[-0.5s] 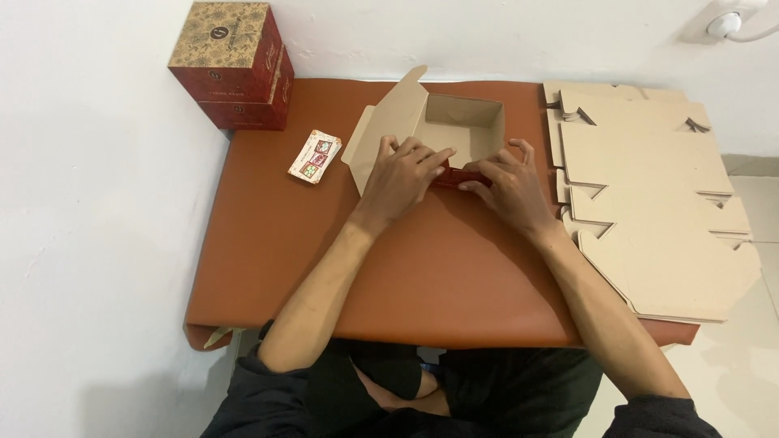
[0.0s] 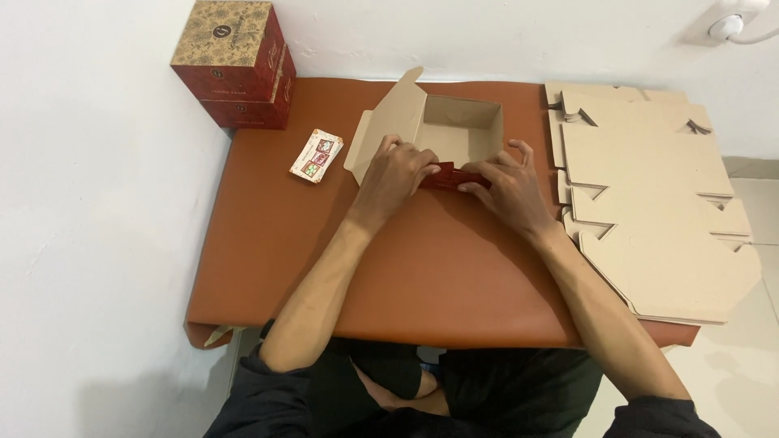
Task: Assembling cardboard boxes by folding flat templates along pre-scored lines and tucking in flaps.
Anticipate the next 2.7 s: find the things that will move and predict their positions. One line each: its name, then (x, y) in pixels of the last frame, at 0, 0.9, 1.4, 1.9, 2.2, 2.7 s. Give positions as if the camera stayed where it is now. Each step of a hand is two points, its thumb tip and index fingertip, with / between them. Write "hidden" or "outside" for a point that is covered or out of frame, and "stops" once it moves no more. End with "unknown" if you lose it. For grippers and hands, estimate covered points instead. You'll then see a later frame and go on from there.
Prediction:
red cardboard box with open lid: (453, 141) (458, 154) (454, 169) (457, 170) (458, 174) (452, 175)
small printed card: (316, 155) (316, 155) (319, 148) (327, 118) (399, 120) (439, 189)
left hand: (436, 166)/(432, 166) (431, 174)/(432, 173) (336, 156)/(320, 151) (337, 133)/(318, 104) (412, 136)/(394, 91) (431, 141)/(417, 107)
right hand: (464, 185)/(467, 167) (501, 158)/(494, 137) (506, 163)/(496, 178) (513, 160)/(501, 179) (511, 162)/(508, 189) (518, 165)/(491, 166)

